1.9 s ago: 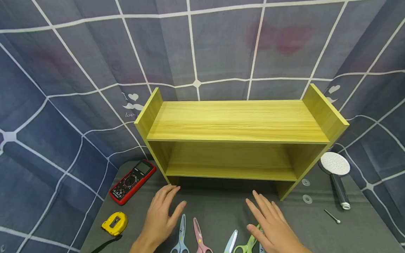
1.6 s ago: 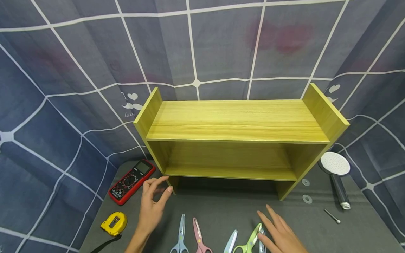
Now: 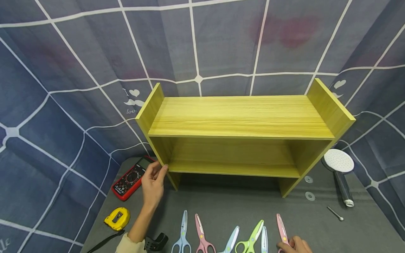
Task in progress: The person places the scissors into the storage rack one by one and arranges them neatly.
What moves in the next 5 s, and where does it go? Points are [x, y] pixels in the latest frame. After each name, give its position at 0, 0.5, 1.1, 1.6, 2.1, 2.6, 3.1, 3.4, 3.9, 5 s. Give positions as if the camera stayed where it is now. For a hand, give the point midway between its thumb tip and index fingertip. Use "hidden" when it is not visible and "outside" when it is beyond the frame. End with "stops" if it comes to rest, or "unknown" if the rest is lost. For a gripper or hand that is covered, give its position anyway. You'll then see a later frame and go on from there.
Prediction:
pink scissors: hidden [282, 238] [249, 205] [207, 155] [182, 125] [174, 117] [166, 117] stops

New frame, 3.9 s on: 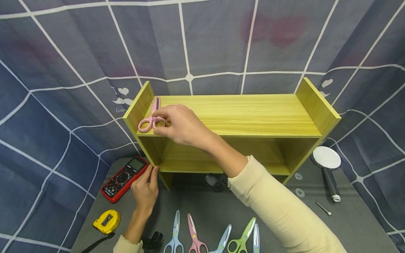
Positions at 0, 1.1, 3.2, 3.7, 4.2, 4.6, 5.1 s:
light blue scissors with a marked blade: [256, 248] hidden hidden hidden [252, 243] [231, 219] [210, 165]
right hand: [150, 127] [179, 174] unknown

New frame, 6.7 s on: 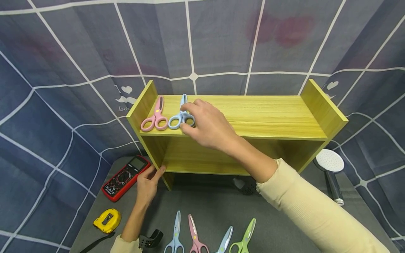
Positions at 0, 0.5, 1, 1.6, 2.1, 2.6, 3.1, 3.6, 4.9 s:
green scissors: [247, 238] [247, 238] [247, 238] [247, 238] [246, 238] [245, 238] [246, 238] [246, 236] [227, 142]
right hand: [180, 118] [181, 119] [185, 129] [217, 204] unknown

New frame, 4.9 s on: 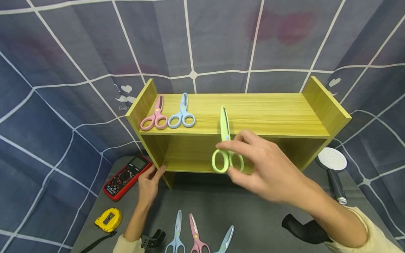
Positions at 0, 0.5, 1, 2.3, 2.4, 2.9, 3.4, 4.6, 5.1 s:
green scissors: [227, 140] [212, 112] stops
right hand: [222, 159] [207, 121] [205, 118] [214, 122] [215, 127] [216, 196] unknown

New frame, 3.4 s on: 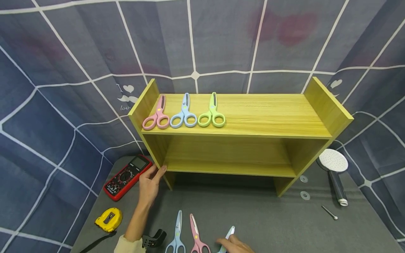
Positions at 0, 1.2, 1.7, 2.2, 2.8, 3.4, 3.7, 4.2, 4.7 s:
light blue scissors: hidden hidden hidden [228, 244] [229, 227] [243, 176] [247, 139] [238, 109] [239, 111]

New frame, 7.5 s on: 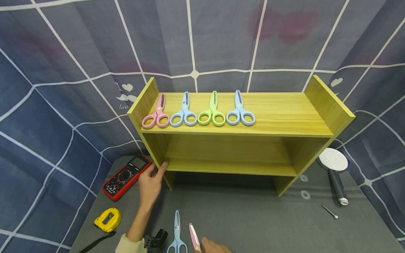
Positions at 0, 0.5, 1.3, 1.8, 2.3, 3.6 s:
pink scissors: hidden hidden [202, 237] [210, 220] [245, 170] [267, 109]

